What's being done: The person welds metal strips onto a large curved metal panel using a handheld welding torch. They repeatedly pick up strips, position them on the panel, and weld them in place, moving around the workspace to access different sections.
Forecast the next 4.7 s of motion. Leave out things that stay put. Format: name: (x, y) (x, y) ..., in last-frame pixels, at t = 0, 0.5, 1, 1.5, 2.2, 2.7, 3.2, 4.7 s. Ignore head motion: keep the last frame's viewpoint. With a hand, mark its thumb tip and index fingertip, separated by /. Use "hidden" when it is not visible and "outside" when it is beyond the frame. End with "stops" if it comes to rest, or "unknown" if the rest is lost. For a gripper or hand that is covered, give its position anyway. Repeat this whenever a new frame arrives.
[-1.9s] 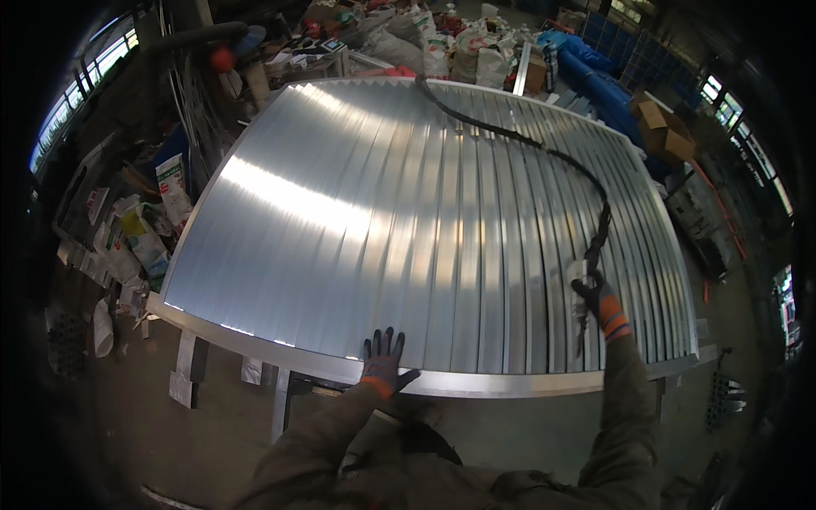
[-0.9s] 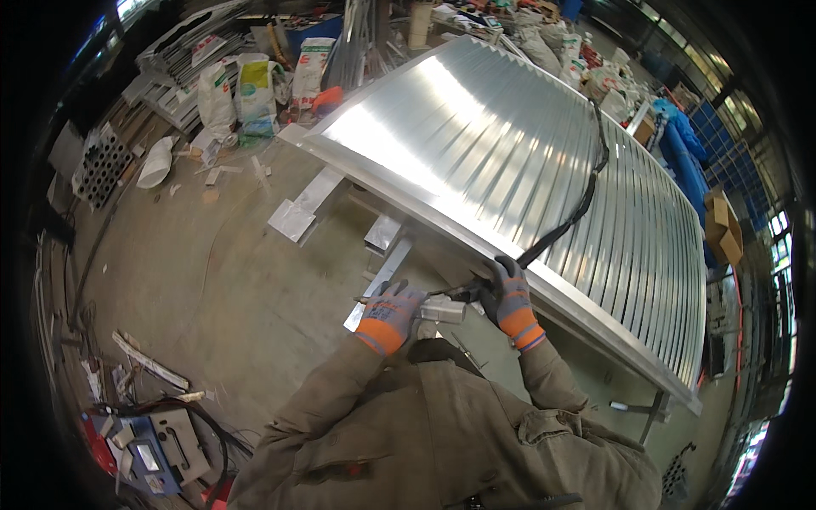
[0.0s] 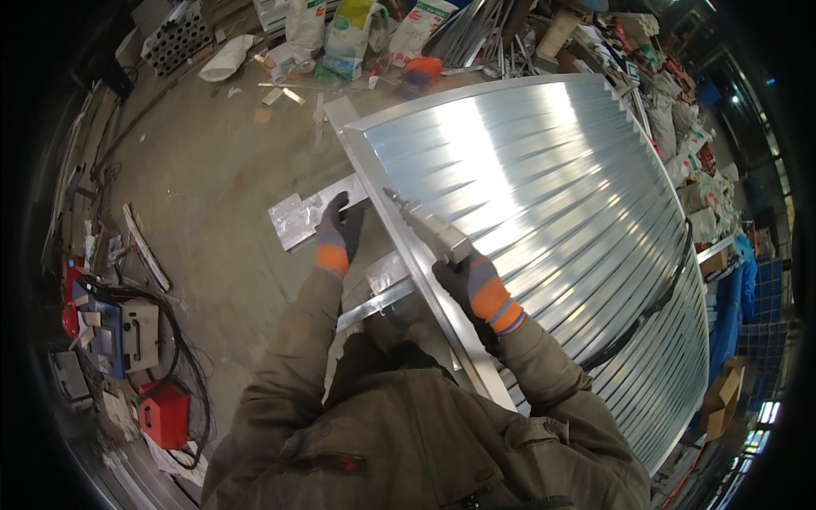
silver handheld welding torch: (437, 235) (431, 136) (402, 101) (388, 104) (383, 114) stops
left hand: (363, 210)/(351, 195) (366, 166)/(355, 180) (360, 175)/(351, 185) (361, 171)/(351, 184) (363, 169)/(354, 183) (364, 174)/(354, 183) (365, 171)/(355, 182) (365, 164)/(354, 180)
right hand: (435, 265)/(443, 239) (430, 158)/(432, 150) (402, 114)/(404, 110) (387, 113)/(390, 113) (384, 123)/(390, 121) (386, 123)/(389, 120) (381, 119)/(383, 117) (384, 124)/(398, 126)

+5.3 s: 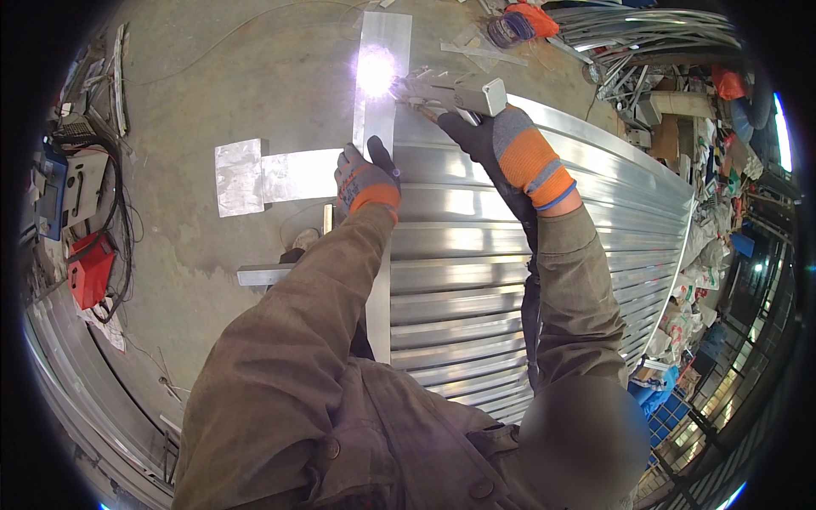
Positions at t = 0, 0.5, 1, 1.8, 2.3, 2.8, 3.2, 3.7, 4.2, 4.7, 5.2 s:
silver handheld welding torch: (455, 94) (457, 95) (461, 97) (466, 102) (470, 107) (495, 131) (492, 202) (470, 255) (454, 258) (362, 223) (388, 240)
left hand: (376, 140)/(353, 148) (376, 142)/(352, 147) (390, 165)/(350, 146) (373, 141)/(350, 146) (373, 139)/(350, 145) (368, 142)/(346, 145) (355, 157)/(339, 144) (381, 124)/(354, 111) (467, 120)/(466, 82) (451, 122)/(452, 102) (450, 126)/(469, 80)
right hand: (445, 120)/(463, 117) (447, 122)/(464, 117) (452, 125)/(473, 127) (456, 132)/(470, 122) (460, 137)/(471, 127) (483, 160)/(483, 158) (470, 221)/(465, 216) (443, 273)/(456, 251) (431, 286)/(471, 259) (366, 275)/(383, 244) (387, 295)/(419, 243)

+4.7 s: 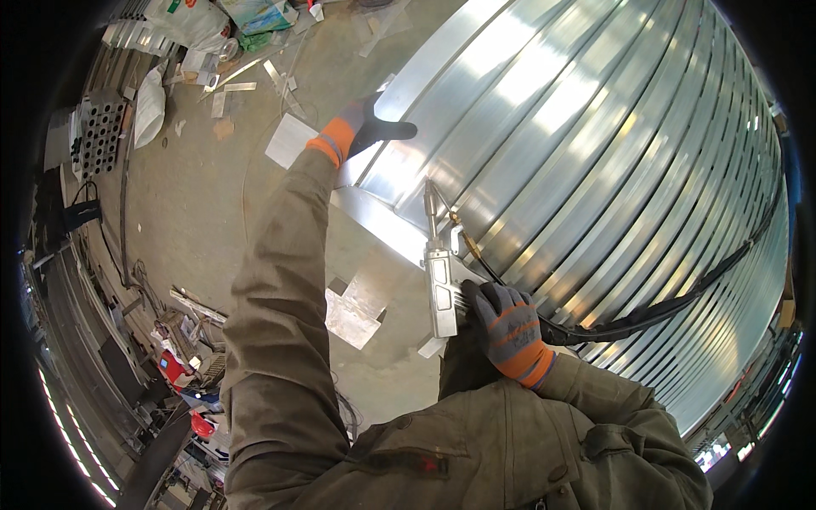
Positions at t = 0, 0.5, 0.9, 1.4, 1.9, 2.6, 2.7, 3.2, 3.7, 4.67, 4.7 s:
silver handheld welding torch: (442, 283) (459, 299) (469, 216) (464, 180) stops
left hand: (414, 129)/(400, 106) (419, 131)/(384, 78) (420, 138)/(383, 87) (421, 133)/(395, 94) (422, 132)/(392, 92) (421, 131)/(397, 93) (420, 129)/(397, 95) (416, 126)/(396, 103) (416, 126)/(397, 99) stops
right hand: (483, 316)/(471, 284) (495, 343)/(485, 276) (489, 255)/(482, 227) (482, 208)/(476, 200) (478, 211)/(468, 194) (480, 213)/(469, 193) (479, 211)/(468, 193) (482, 210)/(469, 192) (484, 215)/(474, 194) (477, 207)/(468, 192) (476, 206)/(468, 193)

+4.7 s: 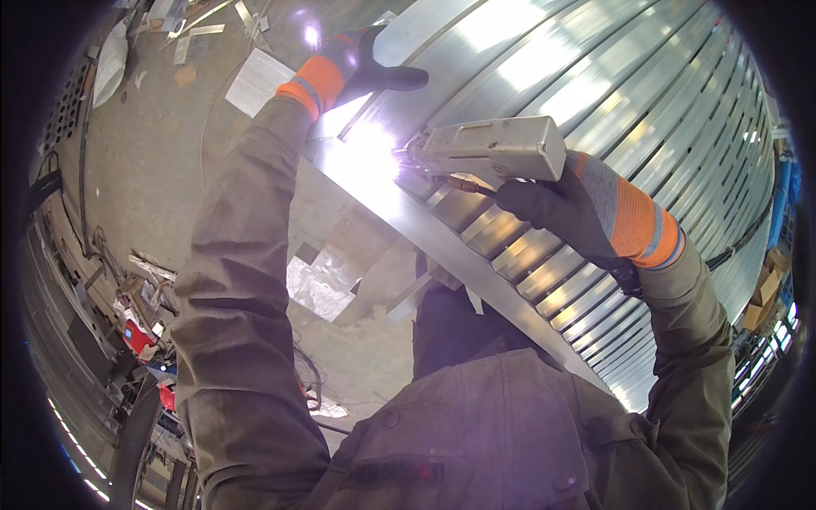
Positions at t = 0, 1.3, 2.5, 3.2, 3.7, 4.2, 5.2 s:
silver handheld welding torch: (490, 150) (554, 241) (524, 197) (516, 197) (514, 197) (513, 200) (520, 201)
left hand: (420, 75)/(401, 43) (452, 117)/(417, 113) (455, 120)/(421, 112) (453, 117)/(423, 114) (454, 120)/(422, 114) (455, 118)/(424, 113) (449, 119)/(421, 112)
right hand: (502, 191)/(484, 168) (559, 292)/(548, 254) (530, 241)/(516, 208) (521, 242)/(511, 210) (520, 244)/(511, 213) (519, 246)/(510, 213) (520, 244)/(508, 203)

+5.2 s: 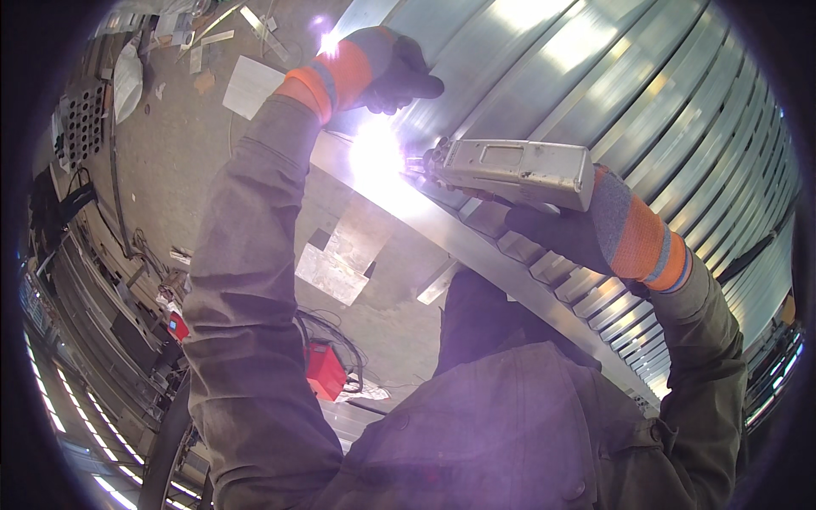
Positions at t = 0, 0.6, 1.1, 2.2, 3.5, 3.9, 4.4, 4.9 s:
silver handheld welding torch: (513, 172) (517, 175) (522, 176) (518, 171) (590, 236) (572, 222) (571, 215) (566, 215)
left hand: (438, 92)/(409, 89) (435, 82)/(401, 97) (436, 83)/(403, 94) (435, 79)/(399, 95) (477, 131)/(435, 123) (476, 131)/(444, 124) (482, 134)/(451, 135) (481, 130)/(449, 132)
right hand: (514, 221)/(502, 176) (518, 220)/(506, 180) (524, 225)/(516, 183) (527, 220)/(518, 188) (586, 287)/(577, 236) (577, 271)/(564, 229) (574, 263)/(564, 221) (570, 261)/(557, 222)

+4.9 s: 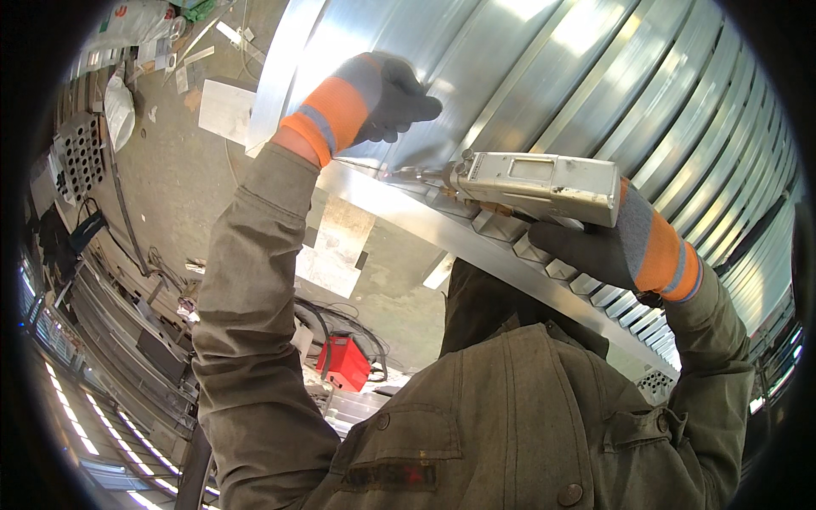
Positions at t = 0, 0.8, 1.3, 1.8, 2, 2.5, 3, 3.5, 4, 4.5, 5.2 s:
silver handheld welding torch: (534, 185) (522, 186) (521, 188) (521, 188) (523, 189) (527, 189) (531, 192) (532, 192) (519, 175) (577, 193) (592, 223)
left hand: (442, 108)/(409, 115) (442, 108)/(412, 111) (443, 109)/(412, 111) (431, 101)/(404, 121) (431, 105)/(406, 111) (432, 106)/(407, 110) (432, 107)/(407, 110) (435, 105)/(410, 109) (437, 100)/(415, 98) (443, 111)/(406, 97) (447, 122)/(397, 82)
right hand: (543, 236)/(526, 194) (528, 233)/(511, 194) (530, 238)/(513, 198) (526, 235)/(510, 203) (522, 235)/(506, 199) (529, 236)/(511, 197) (537, 239)/(525, 201) (548, 233)/(534, 205) (540, 234)/(524, 201) (578, 253)/(569, 200) (594, 278)/(585, 227)

